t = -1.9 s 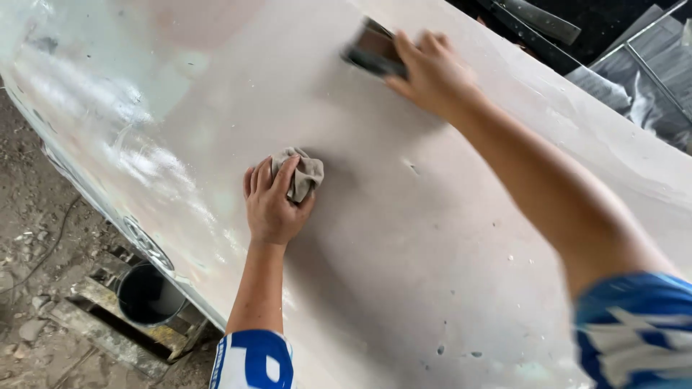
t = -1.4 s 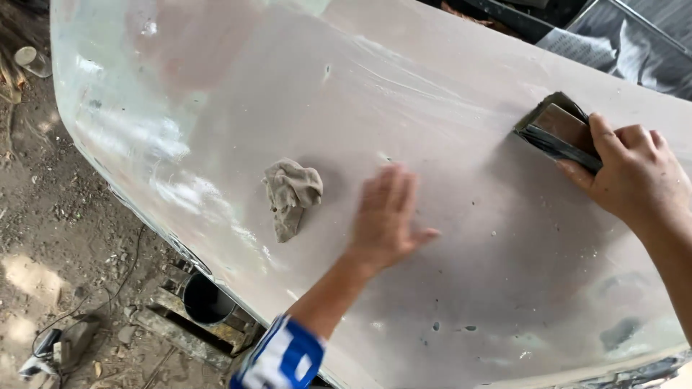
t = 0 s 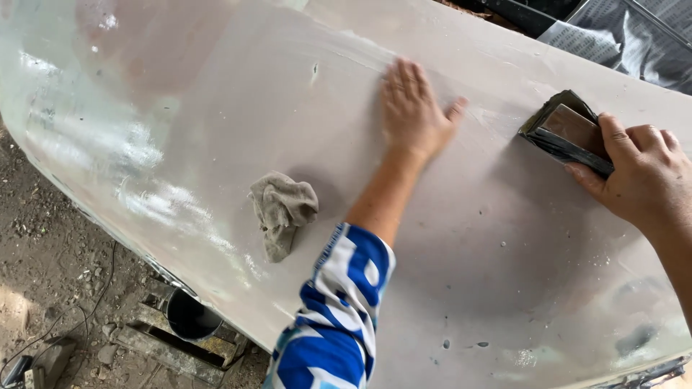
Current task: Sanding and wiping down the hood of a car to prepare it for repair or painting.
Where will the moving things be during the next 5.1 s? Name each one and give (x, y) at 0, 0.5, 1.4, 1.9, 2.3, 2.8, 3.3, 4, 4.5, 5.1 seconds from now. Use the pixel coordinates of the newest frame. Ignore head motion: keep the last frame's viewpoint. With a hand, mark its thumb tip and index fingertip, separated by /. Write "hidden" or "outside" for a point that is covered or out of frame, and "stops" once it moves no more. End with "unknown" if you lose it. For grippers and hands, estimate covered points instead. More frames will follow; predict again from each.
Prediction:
sanding block wrapped in sandpaper: (569, 132) (557, 136) (570, 129) (569, 128) (445, 98) (469, 136) (501, 152) (360, 61) (425, 111) (416, 97)
grey rag: (282, 212) (282, 212) (282, 212) (282, 212) (268, 194) (269, 195) (270, 200) (268, 206) (264, 202) (266, 210)
left hand: (461, 97)/(411, 58) (415, 70)/(357, 47) (451, 88)/(401, 51) (450, 203)/(419, 159) (305, 214)/(249, 183) (309, 216)/(257, 184) (310, 217)/(258, 185) (300, 221)/(249, 193) stops
right hand: (574, 170)/(610, 126) (561, 174)/(592, 122) (568, 169)/(607, 117) (568, 166)/(604, 113) (455, 132)/(464, 81) (482, 163)/(479, 113) (506, 175)/(508, 125) (368, 93)/(386, 48) (437, 141)/(430, 89) (429, 127)/(428, 80)

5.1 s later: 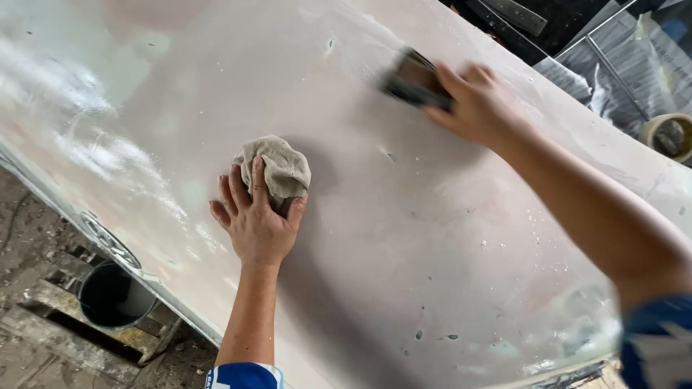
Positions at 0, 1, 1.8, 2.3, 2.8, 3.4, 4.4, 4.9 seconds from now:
sanding block wrapped in sandpaper: (421, 83) (478, 120) (363, 21) (377, 37) (391, 45) (357, 16) (427, 122) (434, 141)
grey rag: (276, 170) (270, 169) (274, 169) (270, 168) (267, 175) (275, 168) (258, 175) (262, 180)
left hand: (303, 195)/(253, 158) (302, 195)/(255, 158) (300, 193)/(256, 159) (298, 193)/(253, 160) (293, 194)/(249, 160) (295, 195)/(249, 162) (290, 202)/(244, 168) (292, 202)/(247, 169)
right hand: (429, 113)/(434, 69) (485, 146)/(489, 97) (378, 59)/(391, 9) (398, 79)/(404, 33) (405, 77)/(412, 32) (368, 63)/(390, 19) (437, 148)/(436, 102) (445, 163)/(445, 115)

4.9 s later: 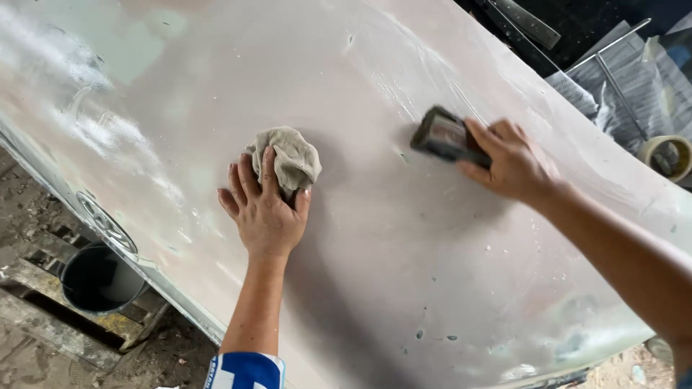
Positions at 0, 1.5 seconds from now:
sanding block wrapped in sandpaper: (450, 138) (606, 215)
grey rag: (285, 159) (373, 96)
left hand: (308, 185)/(267, 147) (387, 96)/(380, 89)
right hand: (458, 161)/(464, 114) (594, 248)/(644, 211)

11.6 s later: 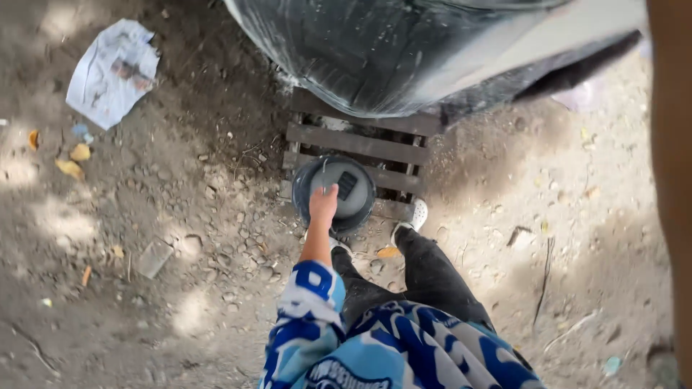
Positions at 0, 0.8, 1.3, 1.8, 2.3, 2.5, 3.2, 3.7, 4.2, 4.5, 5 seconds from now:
sanding block wrapped in sandpaper: hidden hidden hidden outside outside outside (364, 159) (355, 166) (324, 186) (367, 194) (379, 187)
black bucket: (334, 193) (335, 240) stops
left hand: (336, 185)/(325, 189) (320, 238)/(304, 234) unknown

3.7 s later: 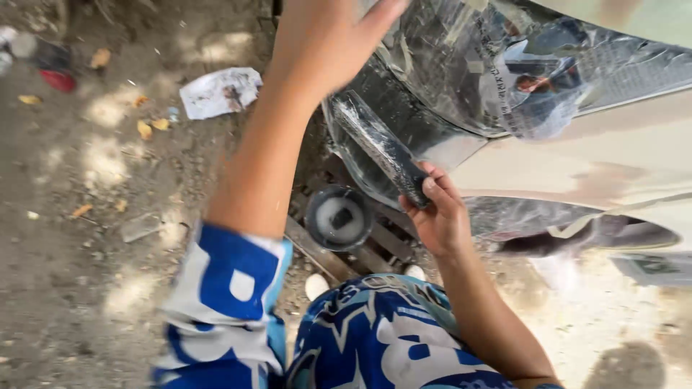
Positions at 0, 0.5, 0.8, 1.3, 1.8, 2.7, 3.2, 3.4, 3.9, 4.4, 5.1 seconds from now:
sanding block wrapped in sandpaper: (381, 147) (355, 159) (380, 178) (390, 177) (398, 176) (405, 177) (400, 189) (397, 192) (394, 194) stops
left hand: (340, 11)/outside (363, 171)/(335, 141) (381, 193)/(366, 156) (385, 206)/(369, 161) (382, 204)/(375, 165) (384, 214)/(382, 187) (366, 204)/(371, 187) (357, 200)/(357, 186) (359, 196)/(362, 181) (364, 200)/(355, 172) (364, 196)/(354, 172)
right hand: (430, 180)/(424, 163) (389, 202)/(389, 181) (393, 185)/(394, 163) (393, 197)/(411, 173) (399, 195)/(415, 174) (407, 190)/(419, 175) (408, 195)/(423, 174) (419, 198)/(421, 174) (417, 202)/(416, 175) (411, 201)/(415, 175) (413, 200)/(410, 177)

